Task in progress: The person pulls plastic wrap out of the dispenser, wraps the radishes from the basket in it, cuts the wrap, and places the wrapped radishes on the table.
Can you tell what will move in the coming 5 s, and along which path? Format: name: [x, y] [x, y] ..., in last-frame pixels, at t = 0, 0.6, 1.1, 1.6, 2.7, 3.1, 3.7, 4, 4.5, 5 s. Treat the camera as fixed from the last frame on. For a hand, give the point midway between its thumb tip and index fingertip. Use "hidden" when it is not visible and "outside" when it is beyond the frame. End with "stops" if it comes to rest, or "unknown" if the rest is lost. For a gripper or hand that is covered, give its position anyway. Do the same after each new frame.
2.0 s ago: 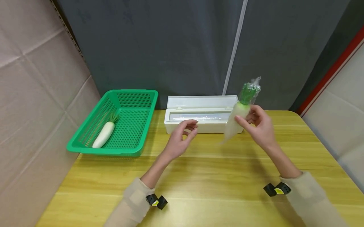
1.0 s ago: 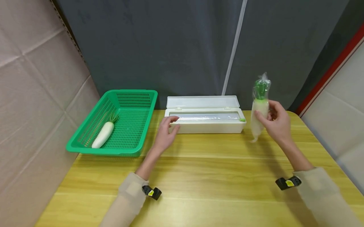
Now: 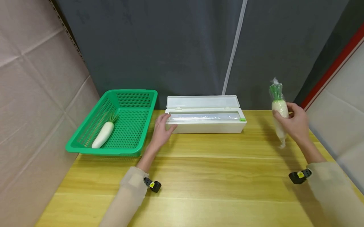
plastic-wrapped white radish: [280, 112] [288, 118] [291, 122] [293, 128] [299, 129] [301, 133] stops
right hand: [281, 109] [291, 117] [296, 122] [299, 128] [305, 126] [296, 121] [267, 114] [252, 115] [239, 120] [239, 120]

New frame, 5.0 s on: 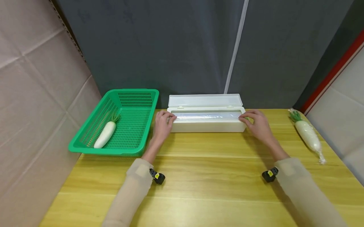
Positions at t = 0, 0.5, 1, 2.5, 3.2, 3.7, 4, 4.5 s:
clear plastic wrap sheet: [207, 117] [207, 116] [207, 117] [206, 114] [207, 112] [207, 110] [206, 109] [206, 105]
left hand: [175, 117] [175, 117] [176, 118] [175, 114] [172, 109] [172, 104] [170, 102] [170, 97]
right hand: [241, 119] [242, 117] [238, 119] [239, 109] [240, 104] [242, 101] [243, 99] [245, 94]

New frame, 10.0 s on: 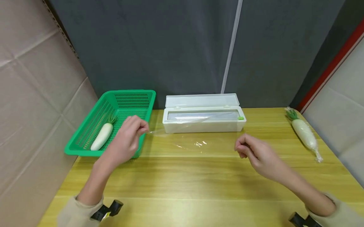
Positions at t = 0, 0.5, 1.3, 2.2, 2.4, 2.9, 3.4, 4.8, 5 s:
clear plastic wrap sheet: hidden [197, 141] [204, 149] stops

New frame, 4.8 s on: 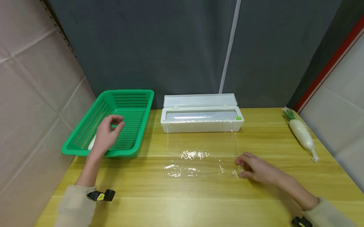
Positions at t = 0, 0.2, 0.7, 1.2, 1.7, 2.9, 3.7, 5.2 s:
white radish with green top: [93, 143] [93, 143] [93, 143] [102, 135] [108, 134] [112, 125] [135, 112] [200, 145]
left hand: [122, 121] [116, 119] [104, 119] [102, 121] [105, 129] [112, 123] [134, 113] [199, 147]

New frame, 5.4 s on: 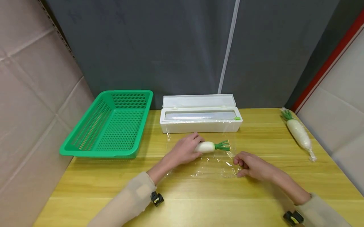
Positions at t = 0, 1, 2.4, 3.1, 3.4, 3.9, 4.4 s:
left hand: [204, 149] [206, 151] [204, 156] [200, 150] [197, 150] [184, 154] [176, 174]
right hand: [237, 171] [236, 171] [236, 171] [237, 171] [237, 171] [238, 174] [239, 179]

